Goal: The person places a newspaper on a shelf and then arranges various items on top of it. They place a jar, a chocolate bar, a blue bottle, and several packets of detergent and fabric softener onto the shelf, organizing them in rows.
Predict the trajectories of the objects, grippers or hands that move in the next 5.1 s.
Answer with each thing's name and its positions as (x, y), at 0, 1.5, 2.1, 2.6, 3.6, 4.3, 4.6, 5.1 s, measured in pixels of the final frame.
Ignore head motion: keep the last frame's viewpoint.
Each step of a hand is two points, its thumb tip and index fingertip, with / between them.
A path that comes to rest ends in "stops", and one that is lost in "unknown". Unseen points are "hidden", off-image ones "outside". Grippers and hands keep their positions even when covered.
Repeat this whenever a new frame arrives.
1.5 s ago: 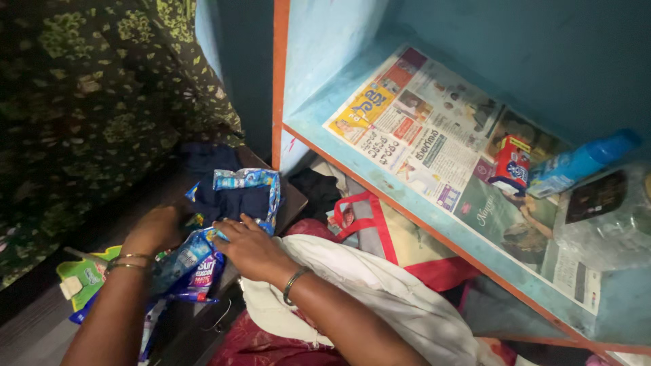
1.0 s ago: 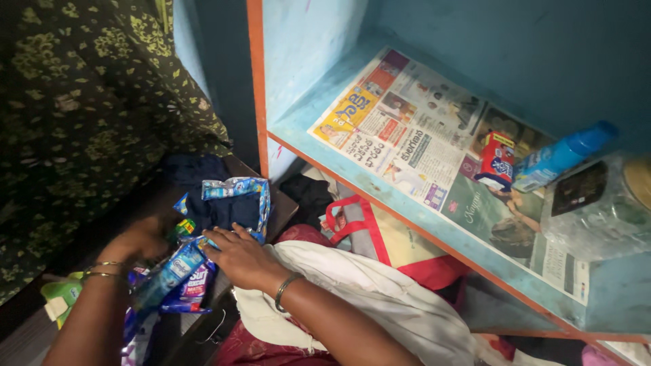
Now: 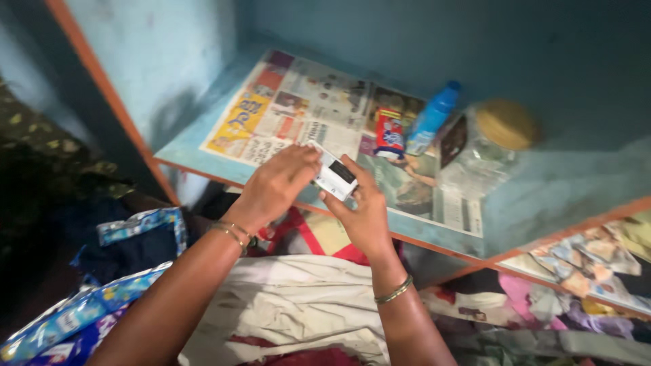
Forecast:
small white box with black patch: (334, 173) (401, 128) (399, 131) (391, 129) stops
left hand: (308, 176)/(313, 164) (389, 153)/(389, 120) (386, 159)/(382, 128) (366, 187)/(353, 153) (340, 184)/(335, 151) (201, 224)/(180, 203) (198, 256)/(175, 244) (180, 250)/(172, 243)
right hand: (323, 193)/(342, 157) (398, 173)/(413, 145) (396, 175)/(415, 144) (379, 183)/(392, 162) (350, 189)/(351, 176) (211, 224)/(205, 208) (191, 256)/(177, 245) (201, 257)/(177, 242)

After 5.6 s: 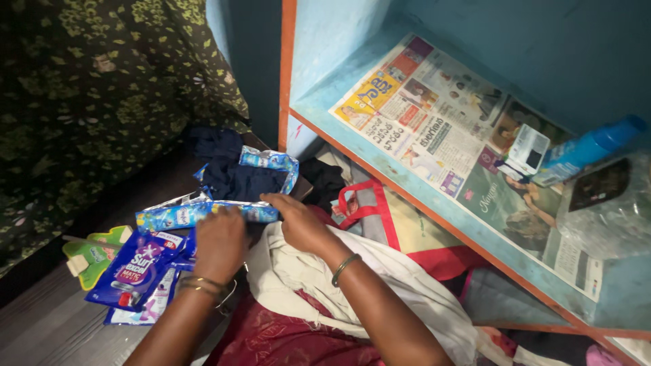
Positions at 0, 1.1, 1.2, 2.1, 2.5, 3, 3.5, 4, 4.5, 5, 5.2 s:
blue Surf Excel detergent packet: (187, 251) (263, 175) (289, 163) (447, 165) (478, 141) (474, 145) (475, 149) (473, 143) (475, 146) (472, 138) (472, 138)
left hand: (243, 236)/(234, 219) (255, 219)/(253, 198) (279, 209)/(278, 190) (432, 187)/(428, 175) (469, 155)/(464, 149) (465, 150)/(463, 129) (462, 143)/(473, 131) (474, 165)/(481, 142) (464, 155)/(471, 127) (444, 140)/(448, 122) (449, 142)/(448, 128)
right hand: (289, 222)/(262, 195) (273, 195)/(265, 196) (294, 188)/(285, 178) (459, 174)/(459, 165) (472, 172)/(498, 155) (480, 176)/(483, 172) (480, 180)/(478, 175) (479, 176)/(480, 177) (473, 177)/(476, 170) (442, 177)/(458, 154) (446, 175)/(458, 153)

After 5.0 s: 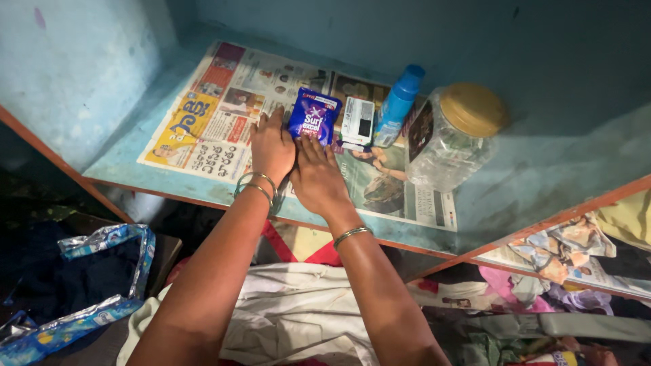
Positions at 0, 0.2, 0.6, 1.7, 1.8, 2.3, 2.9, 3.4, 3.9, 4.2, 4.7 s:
blue Surf Excel detergent packet: outside outside outside outside outside outside outside outside (199, 181) (244, 149) (232, 143)
blue Surf Excel detergent packet: outside outside outside outside outside outside outside hidden (269, 205) (330, 176) (325, 160)
left hand: (284, 131)/(281, 110) (291, 130)/(285, 115) (287, 150)/(269, 127) outside outside outside outside outside (208, 188)/(221, 146) (253, 154)/(267, 138) (283, 133)/(284, 130)
right hand: (295, 169)/(301, 139) (298, 166)/(300, 139) (297, 163)/(296, 142) outside outside outside outside (91, 283)/(57, 255) (265, 165)/(272, 158) (311, 145)/(312, 136) (295, 134)/(300, 126)

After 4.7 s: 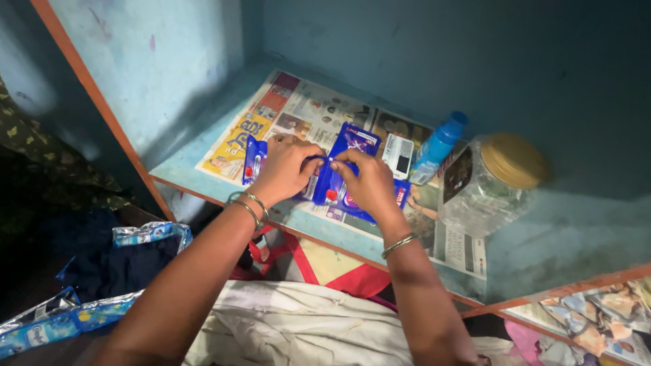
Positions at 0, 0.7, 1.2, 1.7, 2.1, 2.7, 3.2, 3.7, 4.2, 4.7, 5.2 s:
blue Surf Excel detergent packet: (277, 166) (277, 170) (277, 171) (275, 169) (269, 168) (256, 172) stops
blue Surf Excel detergent packet: (358, 192) (351, 193) (354, 194) (353, 197) (355, 190) (363, 153) (367, 135) (331, 148) (318, 166) (355, 136) (356, 145)
left hand: (321, 163)/(322, 161) (316, 164)/(316, 158) (310, 157)/(310, 151) (304, 152)/(303, 146) (288, 146)/(286, 141) (339, 178)/(331, 142) (334, 169)/(340, 149) (300, 143)/(308, 137) (298, 135)/(301, 140) (320, 144)/(324, 134) (329, 169)/(334, 147)
right hand: (332, 166)/(338, 159) (332, 166)/(340, 163) (342, 164)/(350, 165) (347, 168)/(358, 174) (359, 158)/(366, 164) (394, 146)/(386, 147) (385, 149)/(383, 136) (396, 146)/(388, 134) (344, 171)/(336, 168) (360, 158)/(366, 141) (365, 164)/(364, 152)

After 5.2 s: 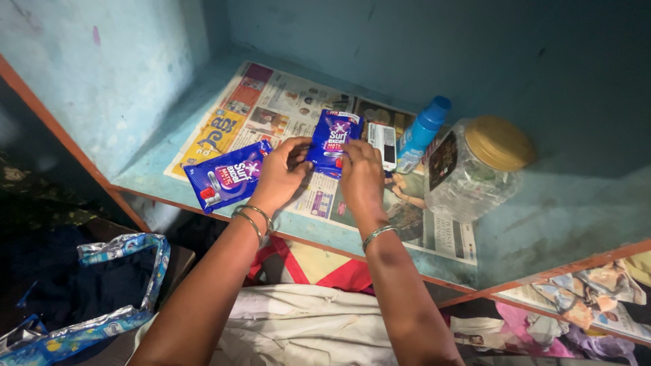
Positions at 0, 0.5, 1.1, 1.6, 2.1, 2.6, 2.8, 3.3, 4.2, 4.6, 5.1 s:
blue Surf Excel detergent packet: (230, 176) (230, 176) (230, 176) (249, 174) (263, 140) (278, 123) (281, 131) stops
blue Surf Excel detergent packet: (335, 139) (334, 137) (336, 134) (334, 145) (334, 145) (334, 145) (332, 145) (316, 121) (235, 111) (230, 116) (230, 116)
left hand: (309, 166)/(313, 141) (305, 168)/(311, 146) (304, 165)/(310, 144) (257, 158)/(249, 133) (255, 135)/(248, 122) (314, 138)/(299, 137) (325, 154)/(301, 149) (295, 114)/(295, 105) (279, 146)/(260, 120) (283, 149)/(261, 124) (287, 159)/(266, 128)
right hand: (346, 157)/(344, 145) (319, 166)/(335, 146) (315, 161)/(330, 136) (342, 155)/(333, 135) (354, 152)/(345, 142) (361, 149)/(353, 142) (363, 147)/(357, 142) (364, 149)/(356, 145) (316, 173)/(316, 162) (313, 175)/(317, 163) (298, 188)/(297, 182)

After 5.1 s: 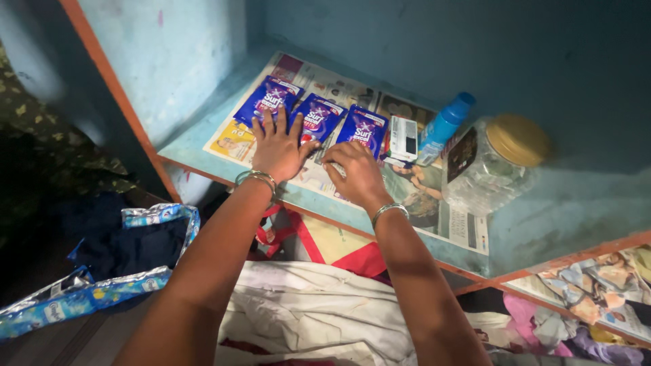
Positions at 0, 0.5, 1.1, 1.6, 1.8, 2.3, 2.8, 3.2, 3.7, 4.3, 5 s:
light blue strip of fabric softener sachets: (127, 287) (127, 287) (127, 287) (127, 287) (127, 287) (102, 296) (89, 256) (168, 199) (364, 84) (278, 140) (289, 136)
left hand: (316, 142)/(299, 113) (295, 146)/(275, 121) (289, 149)/(276, 125) (294, 180)/(271, 147) (253, 218)/(227, 179) (193, 266)/(169, 264) (146, 219)/(141, 224) (179, 127)/(184, 138) (400, 41)/(347, 58) (308, 137)/(301, 128) (349, 152)/(349, 146)
right hand: (327, 167)/(326, 162) (323, 168)/(327, 167) (323, 167)/(327, 166) (314, 170)/(314, 160) (260, 193)/(257, 183) (199, 237)/(179, 231) (207, 231)/(194, 217) (257, 193)/(256, 168) (399, 134)/(400, 118) (374, 188)/(373, 162) (375, 181)/(382, 144)

